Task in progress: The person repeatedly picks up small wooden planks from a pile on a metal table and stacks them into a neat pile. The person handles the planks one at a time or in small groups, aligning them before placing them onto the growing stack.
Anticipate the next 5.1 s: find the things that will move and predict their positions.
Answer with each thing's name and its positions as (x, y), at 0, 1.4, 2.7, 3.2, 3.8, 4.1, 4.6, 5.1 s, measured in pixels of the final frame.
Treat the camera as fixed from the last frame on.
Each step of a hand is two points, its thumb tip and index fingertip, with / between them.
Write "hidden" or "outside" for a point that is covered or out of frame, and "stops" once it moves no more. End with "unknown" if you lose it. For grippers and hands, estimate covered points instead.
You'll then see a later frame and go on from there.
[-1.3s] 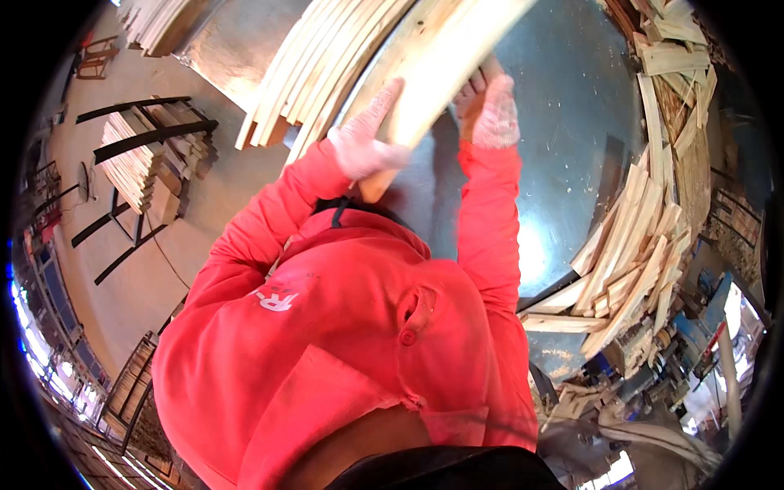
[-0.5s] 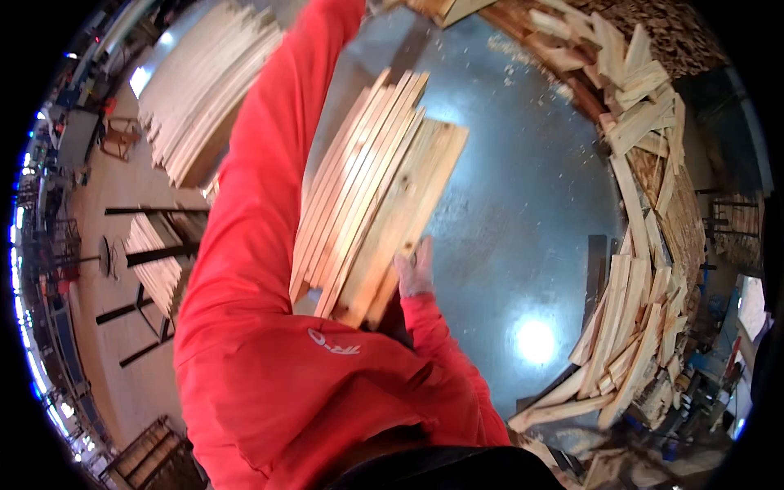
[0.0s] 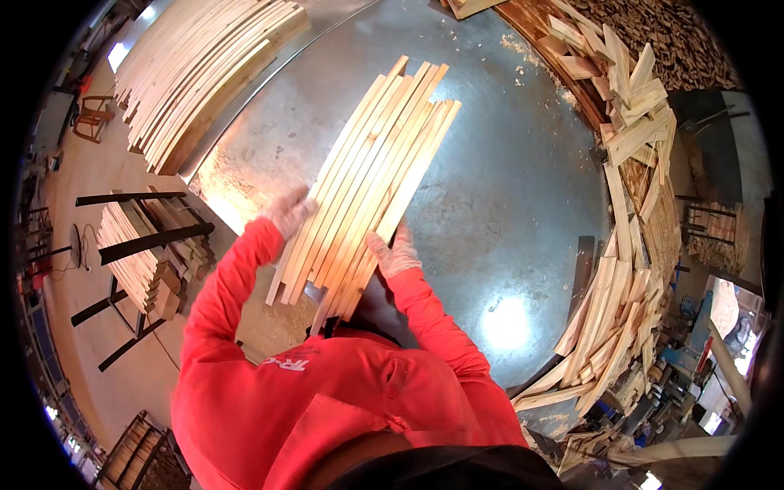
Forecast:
thick bundle of pale planks: (365, 184) (358, 221) (365, 205) (344, 213) (323, 203) (323, 203) (323, 203) (352, 184)
pale wooden plank: hidden hidden (137, 243) (122, 248) (103, 295) (117, 293) hidden hidden
left hand: (311, 200)/(302, 181) (282, 308)/(302, 305) (175, 321)/(182, 299) (141, 310)/(157, 288) (124, 319)/(122, 314) (140, 312)/(139, 314) (144, 296)/(143, 286) (356, 114)/(346, 104)
right hand: (367, 236)/(397, 210) (425, 102)/(446, 73) (416, 203)/(435, 202) (411, 216)/(425, 216) (406, 249)/(430, 244) (366, 274)/(383, 269) (390, 324)/(423, 327) (409, 159)/(414, 159)

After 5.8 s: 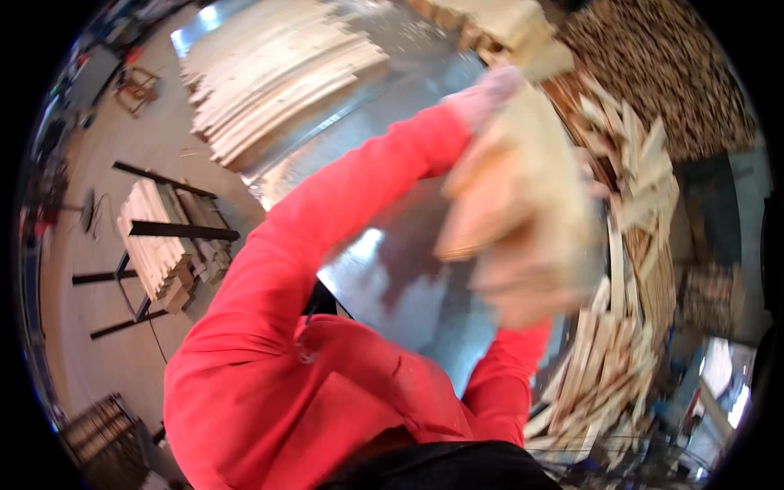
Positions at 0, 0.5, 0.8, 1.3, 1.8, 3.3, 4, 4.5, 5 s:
thick bundle of pale planks: (521, 202) (391, 228) (352, 190) (285, 152) (281, 99) stops
left hand: (502, 90)/(501, 71) (340, 250)/(339, 235) (308, 209)/(299, 187) (189, 220)/(182, 223) (166, 226)/(175, 216) (157, 304)/(150, 312) (158, 308)/(144, 297) (373, 366)/(384, 347) (569, 375)/(559, 370)
right hand: (579, 185)/(598, 179) (399, 261)/(424, 250) (339, 227)/(385, 207) (367, 94)/(390, 81) (377, 31)/(385, 31) (313, 154)/(336, 152) (270, 138)/(288, 122) (493, 403)/(510, 413) (595, 415)/(605, 414)

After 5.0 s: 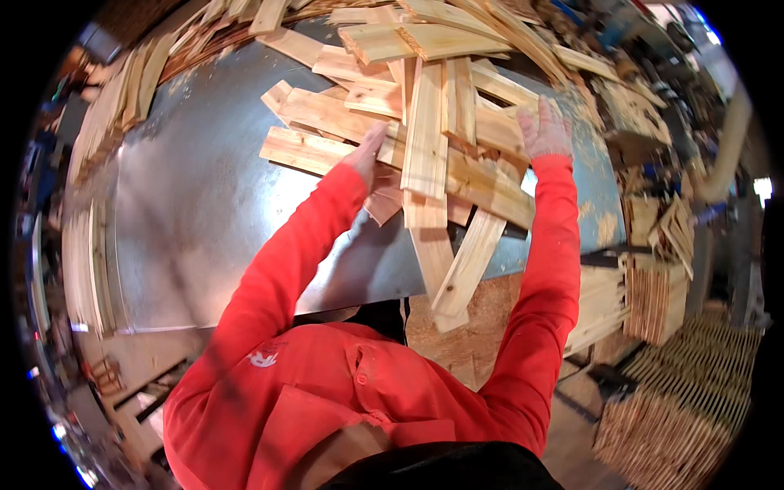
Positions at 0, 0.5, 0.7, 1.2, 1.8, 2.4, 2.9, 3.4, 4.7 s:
small bundle of pale planks: (426, 135) (370, 163) (258, 209) (240, 221) (222, 240) (217, 240) (215, 249) (182, 263) (167, 262)
yellowish knotty plank: hidden hidden hidden (336, 248) (336, 248) (336, 248) (336, 248) (181, 188) (175, 240)
pale plank with knots: hidden hidden hidden (489, 201) (237, 151) (235, 179) (259, 198) (221, 211) (211, 212)
left hand: (380, 132)/(388, 143) (362, 185)/(370, 177) (253, 235)/(265, 220) (250, 190)/(211, 176) (201, 248)/(219, 237) (238, 301)/(226, 285) (246, 278)/(232, 271) (205, 297)/(199, 286) (185, 298)/(173, 294)
right hand: (516, 118)/(541, 104) (382, 133)/(413, 134) (272, 206)/(299, 181) (448, 253)/(503, 240) (296, 230)/(307, 179) (239, 272)/(226, 239) (341, 242)/(325, 196) (266, 239)/(264, 229) (251, 257)/(254, 214)

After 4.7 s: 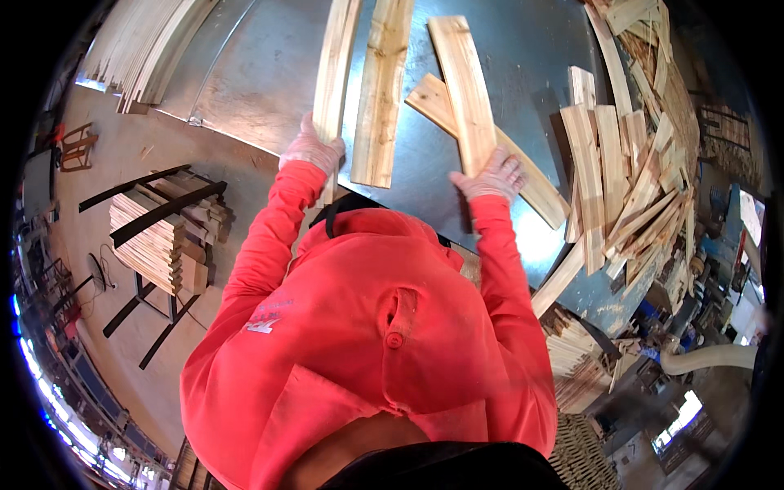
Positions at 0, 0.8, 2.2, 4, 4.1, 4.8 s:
small bundle of pale planks: (333, 80) (325, 65) (243, 19) (197, 34) stops
pinkish wooden plank: (496, 147) (430, 68) hidden hidden hidden hidden
pale plank with knots: (466, 98) (442, 45) hidden hidden hidden hidden
left hand: (337, 143)/(305, 120) (313, 136)/(288, 114) (244, 66)/(213, 51) (166, 263)/(167, 267) (167, 262)/(167, 264) (436, 258)/(431, 239)
right hand: (460, 170)/(499, 143) (427, 90)/(422, 83) (320, 86)/(350, 51) (213, 233)/(224, 218) (217, 234)/(229, 219) (523, 297)/(553, 301)

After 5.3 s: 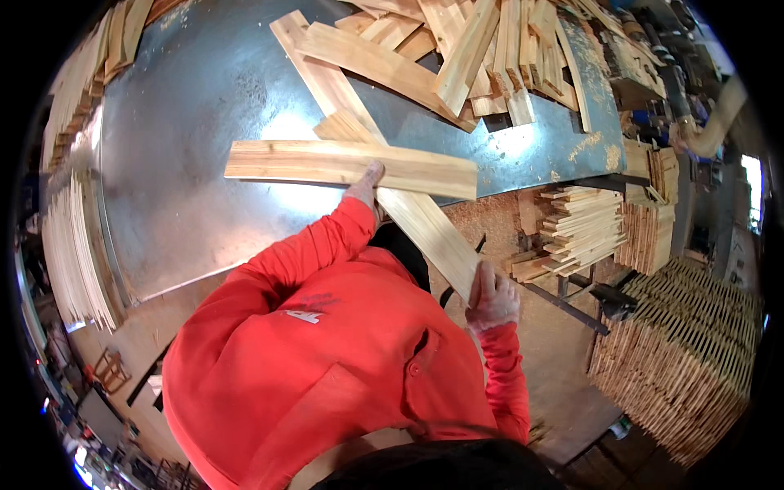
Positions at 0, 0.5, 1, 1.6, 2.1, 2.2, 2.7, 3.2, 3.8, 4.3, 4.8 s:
bundle of reddish-grained planks: (352, 164) (265, 186) (233, 169) (168, 159) (225, 175) (228, 173) (245, 164) (260, 169) (172, 183) (170, 167) (160, 168)
broad pale plank: (410, 208) (323, 189) (323, 189) (323, 189) (276, 160) hidden hidden hidden hidden hidden hidden
light knotty plank: hidden (482, 44) (345, 118) (192, 129) (192, 129) (192, 129) (192, 129) (254, 78) (270, 49) (248, 74) hidden
left hand: (376, 165)/(382, 166) (279, 176)/(273, 172) (252, 156)/(249, 156) (225, 148)/(235, 141) (211, 171)/(228, 161) (228, 159)/(234, 159) (247, 162)/(260, 162) (253, 167)/(259, 169) (166, 172)/(168, 177) (209, 229)/(169, 230) (211, 239)/(175, 242)
right hand: (474, 297)/(489, 263) (419, 65)/(472, 74) (388, 188)/(412, 135) (249, 171)/(261, 111) (323, 216)/(336, 164) (311, 230)/(319, 177) (318, 199)/(323, 150) (347, 158)/(364, 111) (372, 150)/(399, 106) (354, 153)/(375, 136) (252, 34)/(283, 8)

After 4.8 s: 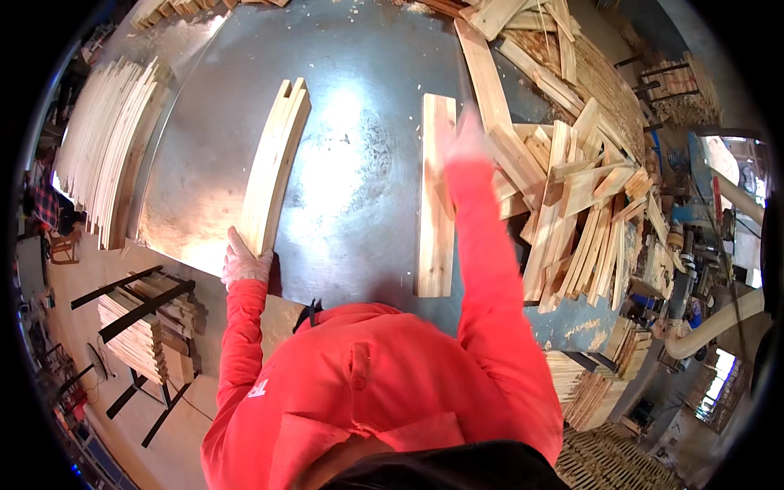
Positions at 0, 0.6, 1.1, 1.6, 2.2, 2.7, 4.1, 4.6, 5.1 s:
bundle of reddish-grained planks: (272, 171) (288, 177) (273, 166) (289, 136) (295, 129) (288, 139) (296, 120) (297, 126) (306, 149)
light pinkish plank: (435, 196) (298, 197) hidden hidden hidden hidden hidden hidden hidden
tan wooden plank: (484, 76) (484, 76) (489, 74) (329, 122) (313, 119) hidden hidden hidden hidden
wide yellowish plank: hidden hidden hidden hidden hidden hidden outside outside (405, 167)
left hand: (267, 254)/(229, 230) (293, 244)/(248, 217) (261, 240)/(226, 208) (275, 199)/(239, 173) (283, 212)/(243, 178) (284, 219)/(240, 187) (300, 202)/(246, 179) (286, 199)/(250, 176) (309, 185)/(257, 170)
right hand: (437, 121)/(470, 111) (293, 260)/(297, 244) (485, 122)/(519, 103) (307, 209)/(319, 208) outside/(525, 3) outside outside/(496, 7) (508, 43)/(501, 51) (316, 249)/(351, 205)

